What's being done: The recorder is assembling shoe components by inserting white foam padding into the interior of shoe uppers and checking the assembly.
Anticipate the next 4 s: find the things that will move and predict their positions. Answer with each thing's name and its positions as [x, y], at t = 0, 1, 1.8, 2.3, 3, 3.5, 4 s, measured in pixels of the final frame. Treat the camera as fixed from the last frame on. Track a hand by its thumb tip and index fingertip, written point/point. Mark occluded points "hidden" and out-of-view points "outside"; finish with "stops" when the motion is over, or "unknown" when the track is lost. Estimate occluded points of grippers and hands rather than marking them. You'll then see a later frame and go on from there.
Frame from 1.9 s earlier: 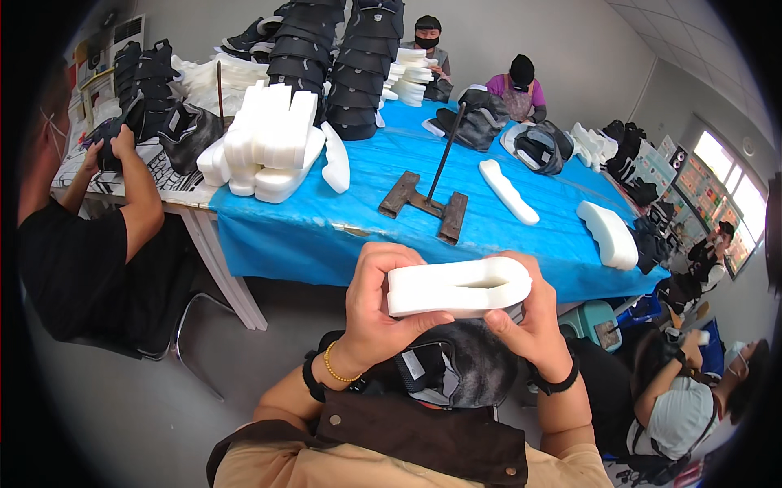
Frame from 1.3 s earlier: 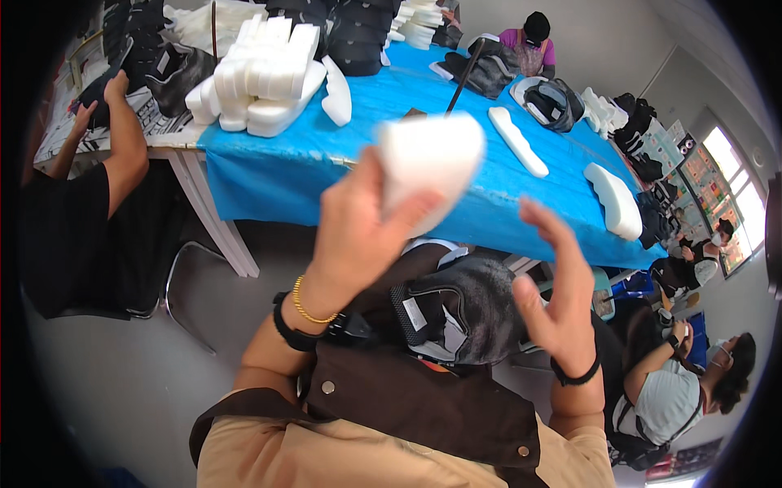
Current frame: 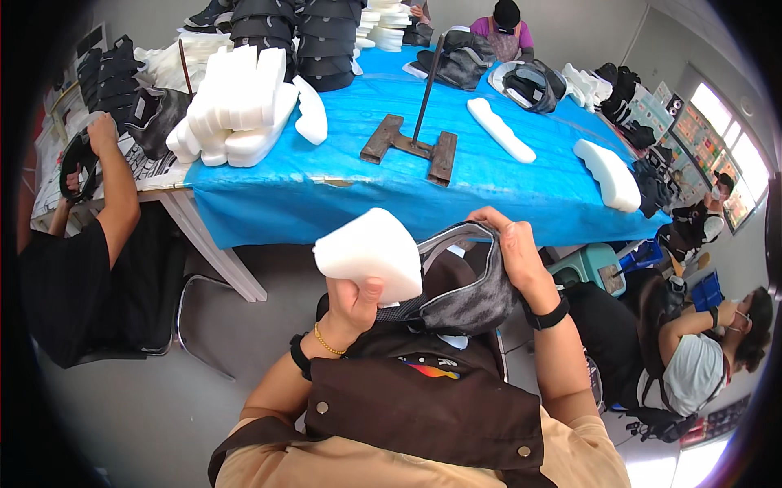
white foam collar padding: [370, 254] [422, 309] [418, 311] [422, 315] [426, 308] [425, 302] [444, 307]
black and grey shoe upper: [462, 281] [452, 298] [459, 300] [456, 301] [462, 302] stops
left hand: [380, 282]/[378, 242] [419, 322]/[422, 288] [415, 323]/[418, 293] [419, 325]/[420, 297] [425, 322]/[427, 291] [422, 316]/[426, 285] [439, 320]/[441, 286]
right hand: [507, 224]/[473, 220] [466, 276]/[454, 251] [463, 282]/[454, 254] [463, 287]/[452, 256] [471, 285]/[458, 255] [471, 280]/[459, 251] [472, 284]/[456, 239]

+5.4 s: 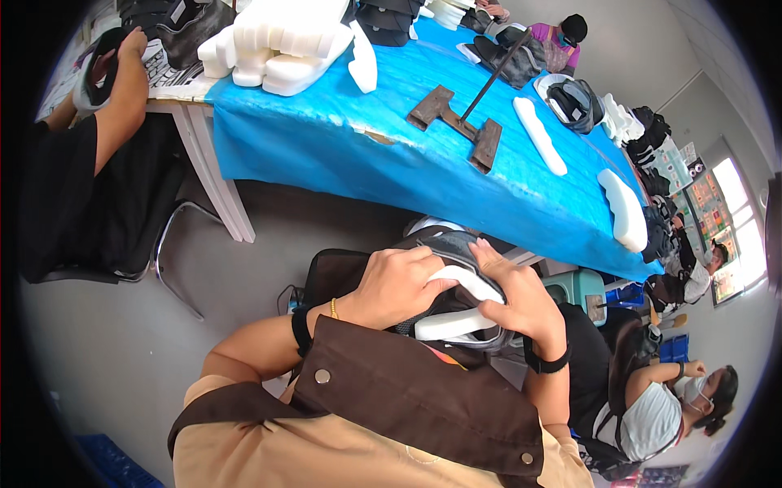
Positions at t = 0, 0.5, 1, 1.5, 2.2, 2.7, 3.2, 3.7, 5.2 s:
white foam collar padding: [472, 288] [463, 286] [453, 286] [453, 285] [459, 281] [439, 253] [426, 245] [423, 282] [426, 270]
black and grey shoe upper: [455, 283] [451, 281] [439, 286] [438, 286] [442, 284] [453, 264] [439, 257] [450, 267] [463, 275]
left hand: [449, 283]/[441, 269] [430, 279]/[432, 265] [426, 270]/[411, 250] [427, 267]/[408, 241] [413, 258]/[420, 242] [394, 242]/[386, 234] [396, 246]/[386, 222] [417, 243]/[434, 212] [431, 259]/[423, 261]
right hand: [488, 304]/[479, 247] [482, 311]/[473, 253] [473, 324]/[475, 254] [471, 327]/[476, 253] [462, 312]/[473, 241] [593, 272]/[579, 237] [491, 252]/[492, 215] [474, 263]/[478, 211] [479, 233]/[463, 217]

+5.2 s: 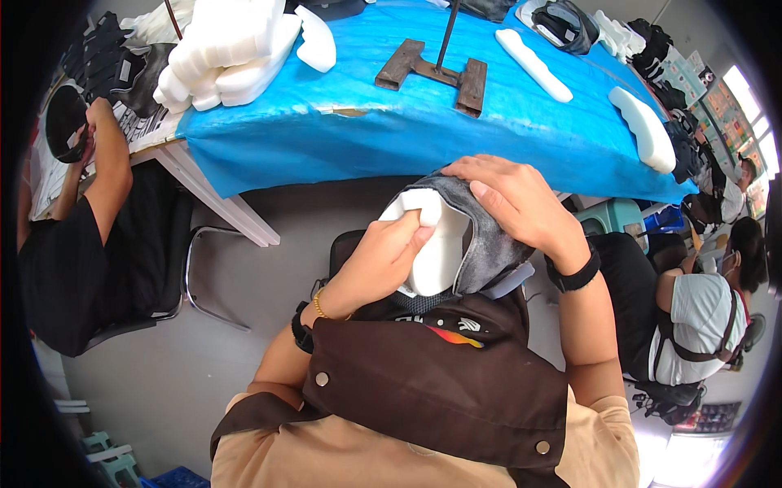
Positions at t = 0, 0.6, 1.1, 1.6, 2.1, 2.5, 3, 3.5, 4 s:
white foam collar padding: [430, 239] [427, 241] [419, 246] [427, 229] [423, 214] [436, 207] [441, 203] [443, 211] [439, 212]
left hand: [431, 227]/[425, 230] [436, 217]/[425, 230] [411, 209]/[414, 239] [426, 240]/[419, 246] [431, 263]/[434, 248] [446, 246]/[436, 244] [445, 247]/[449, 238] [446, 282]/[459, 239] [437, 286]/[455, 238]
right hand: [476, 188]/[457, 174] [463, 194]/[454, 168] [452, 198]/[441, 168] [457, 200]/[454, 168] [464, 202]/[456, 171] [473, 199]/[464, 168] [478, 194]/[467, 167] [484, 197]/[473, 170] [483, 199]/[475, 171]

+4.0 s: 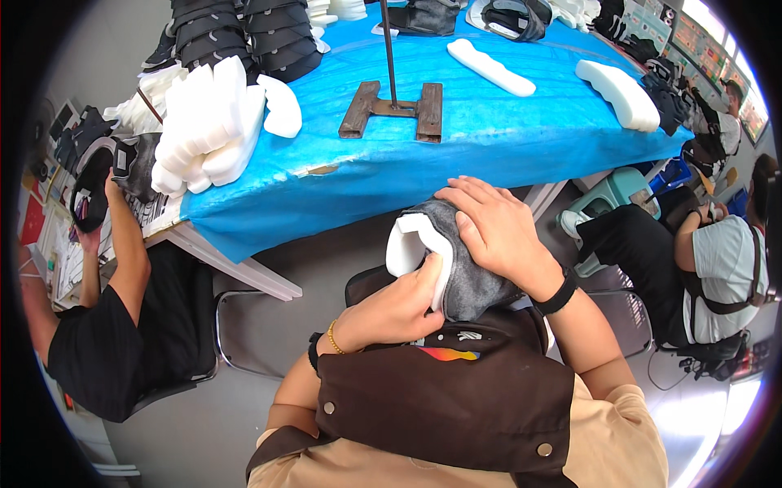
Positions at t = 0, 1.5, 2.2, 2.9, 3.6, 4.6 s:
white foam collar padding: [423, 242] [432, 247] [451, 241] [353, 288] [422, 223] hidden
black and grey shoe upper: [464, 266] [436, 247] [438, 229] [413, 260] [518, 224] [572, 244]
left hand: [436, 309]/[443, 262] [449, 316]/[447, 284] [466, 312]/[457, 249] [409, 328]/[405, 258] [437, 235]/[442, 222] [522, 297]/[521, 258]
right hand: [460, 219]/[448, 193] [455, 227]/[436, 200] [480, 225]/[470, 190] [610, 172]/[566, 213] [477, 240]/[458, 217] [524, 218]/[515, 184]

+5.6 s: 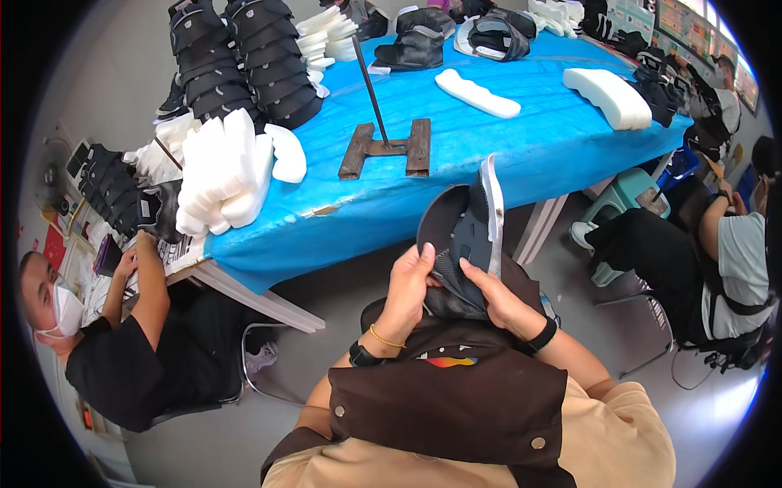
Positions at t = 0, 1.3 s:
black and grey shoe upper: [464, 244] [480, 220]
left hand: [426, 242]/[441, 251] [353, 223]/[394, 235]
right hand: [462, 262]/[445, 263] [526, 259]/[509, 222]

